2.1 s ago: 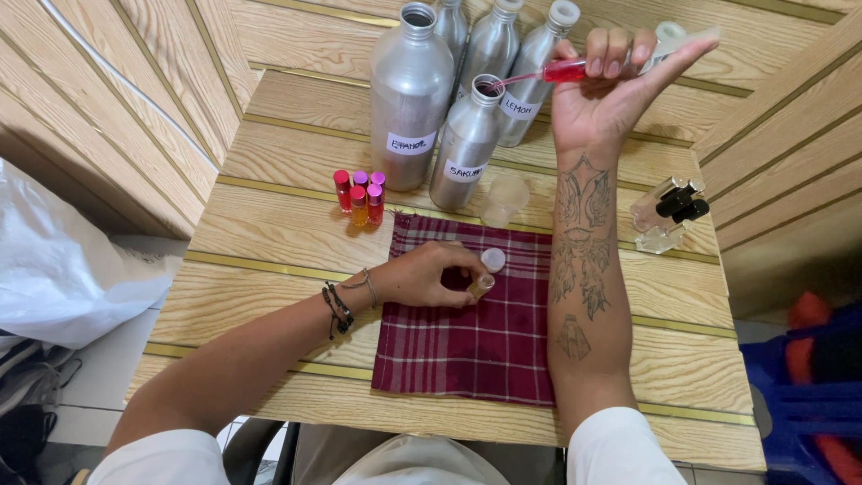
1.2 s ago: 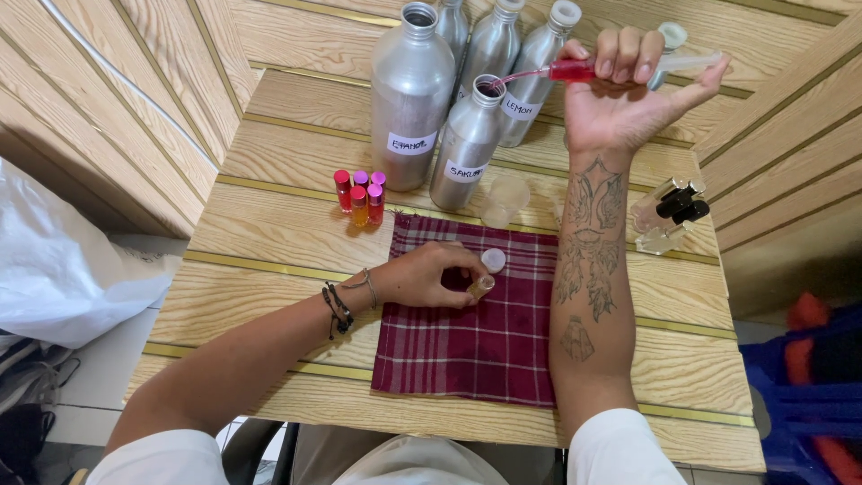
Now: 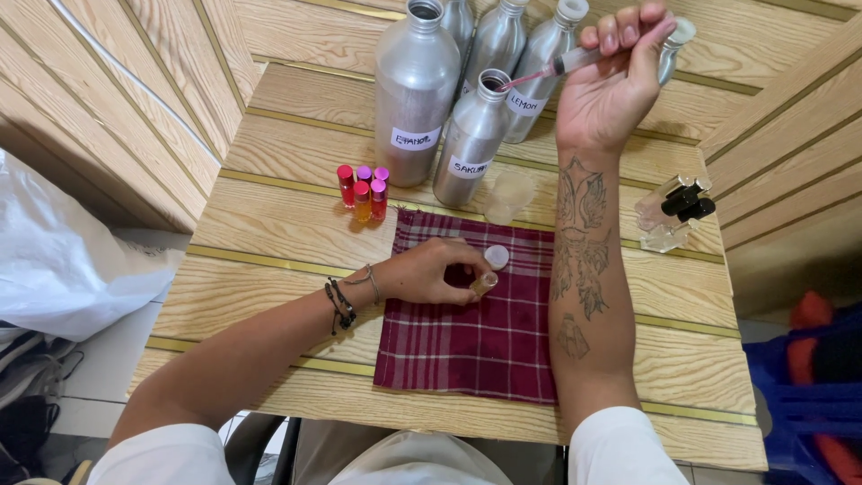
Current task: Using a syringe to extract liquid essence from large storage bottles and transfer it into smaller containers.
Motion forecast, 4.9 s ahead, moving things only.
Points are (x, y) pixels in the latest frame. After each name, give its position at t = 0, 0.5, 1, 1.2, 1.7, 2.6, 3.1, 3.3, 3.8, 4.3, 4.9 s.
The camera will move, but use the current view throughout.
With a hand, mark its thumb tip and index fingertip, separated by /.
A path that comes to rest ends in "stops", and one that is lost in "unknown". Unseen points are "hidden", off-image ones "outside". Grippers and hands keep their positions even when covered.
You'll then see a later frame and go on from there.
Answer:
plastic syringe with red tube: (593, 54) (594, 61) (594, 59) (595, 52) (597, 64) (598, 65) (600, 59) (602, 60) (604, 64) (605, 74) (608, 72)
right hand: (669, 21)/(648, 20) (694, 33)/(651, 39) (672, 35)/(661, 47) (682, 38)/(662, 27) (717, 33)/(655, 45) (720, 37)/(654, 45) (712, 32)/(672, 41) (713, 26)/(671, 18) (737, 43)/(660, 54) (736, 35)/(660, 46) (732, 31)/(674, 37)

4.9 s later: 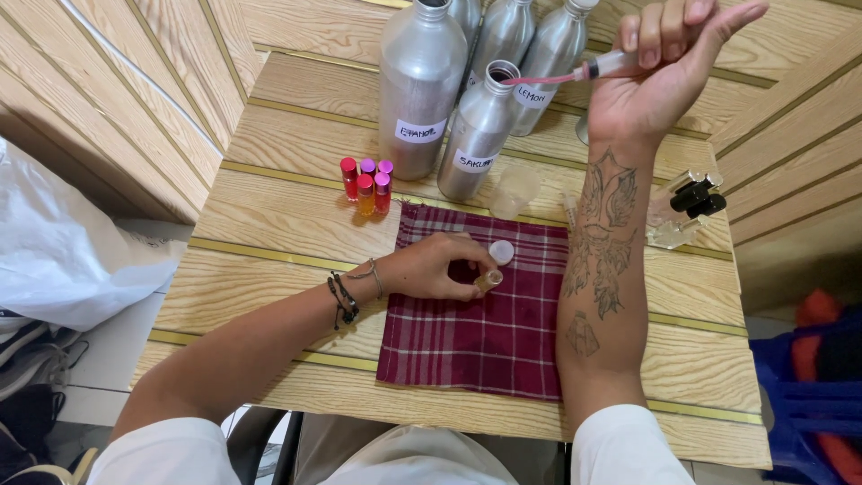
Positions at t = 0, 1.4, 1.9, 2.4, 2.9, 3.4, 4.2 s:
plastic syringe with red tube: (621, 62) (622, 66) (623, 47) (627, 53) (618, 50) (616, 57) (610, 44)
right hand: (754, 19)/(692, 26) (760, 21)/(688, 37) (751, 19)/(708, 16) (777, 31)/(700, 34) (743, 21)/(693, 31) (757, 26)/(683, 41) (703, 8)/(698, 16)

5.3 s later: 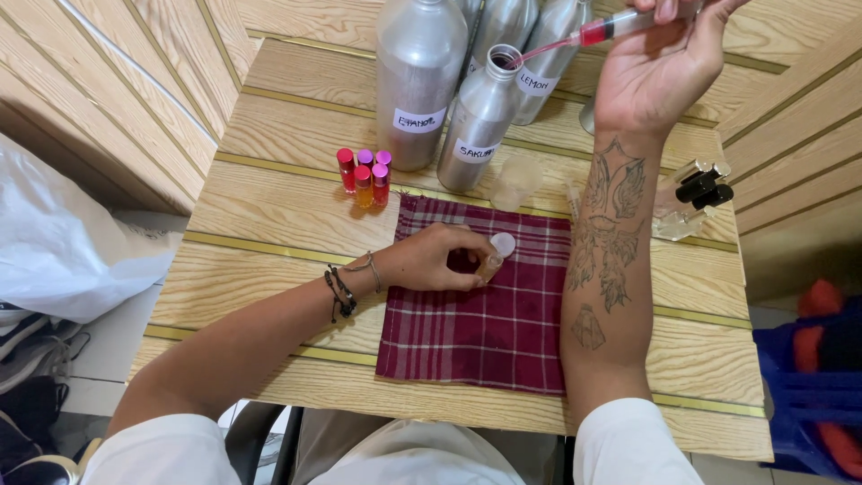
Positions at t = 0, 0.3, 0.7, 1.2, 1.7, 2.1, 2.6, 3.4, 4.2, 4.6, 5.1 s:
plastic syringe with red tube: (624, 23) (619, 24) (621, 30) (621, 27) (623, 28) (625, 28) (625, 30) (699, 21) (773, 27) (783, 28) (804, 32)
right hand: outside outside (711, 1)/(710, 5) (726, 4)/outside unknown

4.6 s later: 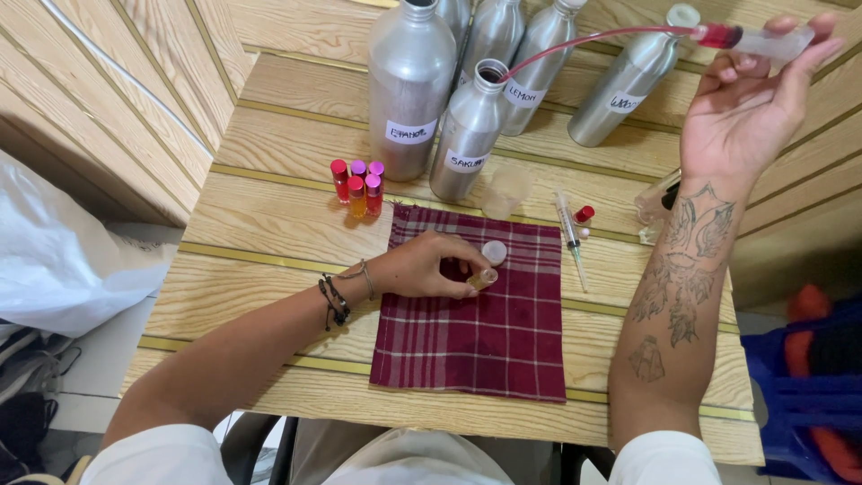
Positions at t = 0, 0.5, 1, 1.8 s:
plastic syringe with red tube: (753, 42) (773, 46) (728, 71) (655, 87)
right hand: (833, 43)/(827, 15) (845, 50)/(843, 21) (835, 48)/(809, 32) (748, 50)/(716, 45)

